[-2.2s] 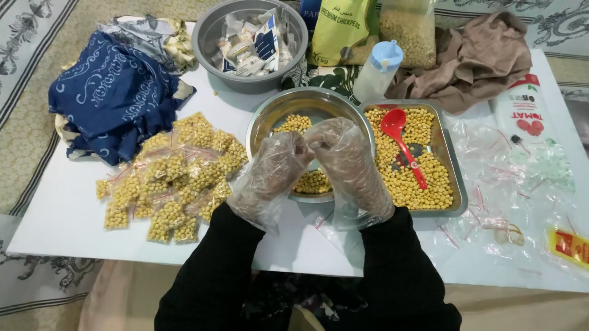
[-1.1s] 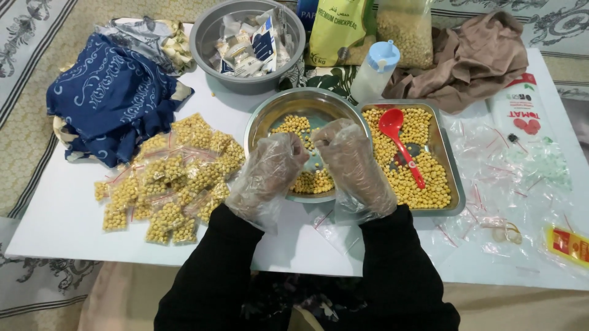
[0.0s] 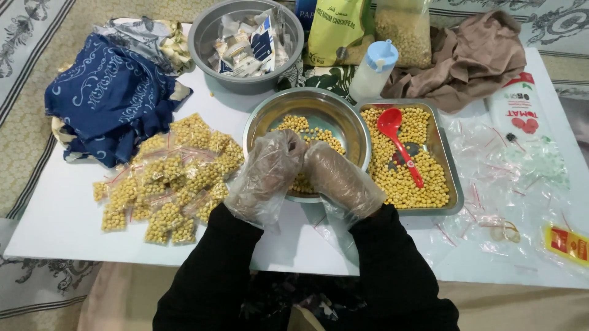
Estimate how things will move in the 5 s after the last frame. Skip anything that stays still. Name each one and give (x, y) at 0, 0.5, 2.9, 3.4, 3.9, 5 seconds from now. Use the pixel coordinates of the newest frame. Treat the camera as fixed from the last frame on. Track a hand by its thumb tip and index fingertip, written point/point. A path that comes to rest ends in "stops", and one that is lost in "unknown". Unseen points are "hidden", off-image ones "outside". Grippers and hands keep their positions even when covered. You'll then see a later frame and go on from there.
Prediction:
left hand: (301, 146)/(298, 154) (310, 150)/(304, 157) (312, 152)/(305, 155) (305, 141)/(293, 147) (313, 150)/(301, 157) (314, 156)/(302, 159)
right hand: (323, 153)/(325, 145) (310, 154)/(305, 145) (302, 148)/(304, 142) (326, 155)/(306, 146) (319, 152)/(318, 148) (307, 141)/(301, 138)

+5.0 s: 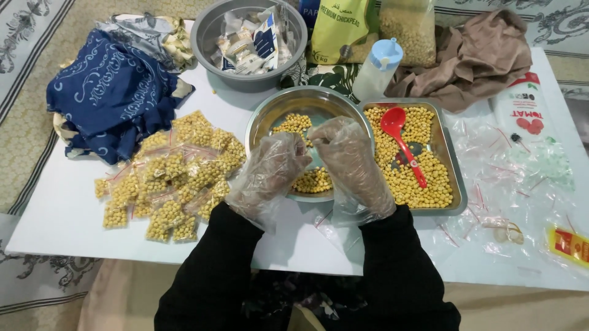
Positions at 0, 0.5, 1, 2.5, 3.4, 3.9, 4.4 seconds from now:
small clear zip bag of chickpeas: (302, 150) (298, 149) (304, 150) (301, 143) (303, 144) (296, 134) (303, 142)
left hand: (315, 156)/(303, 159) (312, 146)/(297, 153) (315, 157)/(303, 161) (313, 141)/(307, 121) (314, 147)/(309, 150) (317, 140)/(295, 113) (320, 148)/(306, 142)
right hand: (307, 141)/(302, 137) (325, 161)/(323, 158) (310, 145)/(309, 143) (301, 143)/(302, 141) (315, 123)/(321, 120) (316, 161)/(295, 157) (321, 143)/(317, 139)

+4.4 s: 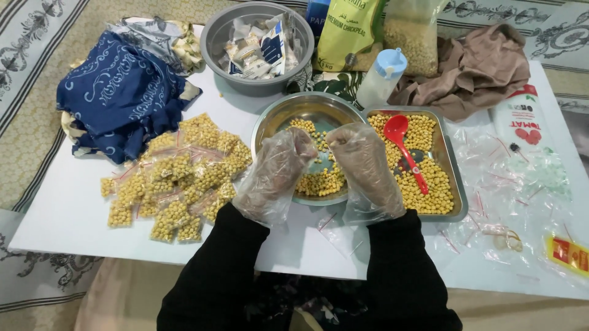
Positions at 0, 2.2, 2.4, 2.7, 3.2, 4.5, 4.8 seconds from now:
left hand: (323, 151)/(309, 145) (314, 149)/(307, 132) (317, 159)/(311, 140) (322, 161)/(314, 146) (319, 155)/(326, 139) (325, 153)/(317, 152) (322, 153)/(316, 144)
right hand: (324, 146)/(321, 142) (336, 157)/(321, 155) (320, 144)/(319, 142) (307, 145)/(309, 141) (338, 156)/(326, 145) (316, 154)/(308, 153) (321, 149)/(311, 149)

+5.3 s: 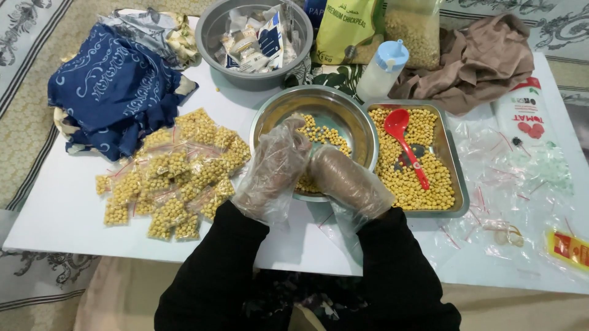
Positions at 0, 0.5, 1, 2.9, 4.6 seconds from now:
left hand: (309, 143)/(306, 123) (323, 154)/(320, 138) (325, 152)/(318, 149) (311, 138)/(304, 135) (311, 138)/(304, 133)
right hand: (335, 161)/(319, 151) (311, 142)/(308, 133) (319, 146)/(315, 137) (342, 140)/(341, 140) (331, 163)/(330, 153)

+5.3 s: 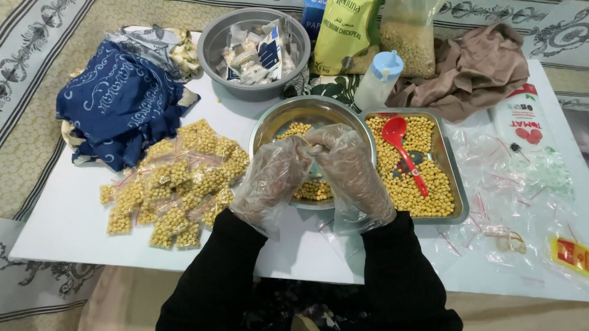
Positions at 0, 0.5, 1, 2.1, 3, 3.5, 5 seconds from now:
left hand: (312, 157)/(304, 153) (321, 152)/(308, 138) (309, 143)/(311, 142) (297, 134)/(297, 137) (298, 135)/(307, 143) (307, 139)/(306, 153) (317, 144)/(313, 149)
right hand: (304, 148)/(299, 140) (307, 145)/(305, 157) (311, 140)/(311, 144) (290, 151)/(296, 141) (309, 139)/(310, 146) (322, 158)/(316, 145) (306, 137)/(311, 141)

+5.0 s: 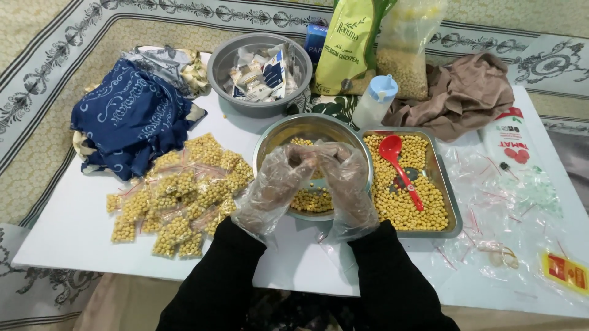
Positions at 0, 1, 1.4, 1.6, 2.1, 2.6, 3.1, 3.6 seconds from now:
small clear zip bag of chickpeas: (315, 166) (313, 166) (310, 165) (309, 164) (292, 167) (198, 191) hidden hidden
left hand: (317, 157)/(313, 161) (307, 150)/(307, 156) (330, 167)/(315, 156) (323, 165)/(309, 159) (298, 168)/(291, 166) (196, 191)/(186, 183) (145, 225)/(140, 228) (253, 227)/(247, 218)
right hand: (307, 150)/(312, 154) (310, 150)/(312, 158) (320, 151)/(317, 156) (319, 155)/(321, 152) (304, 164)/(304, 155) (208, 170)/(198, 163) (153, 223)/(154, 222) (202, 221)/(199, 204)

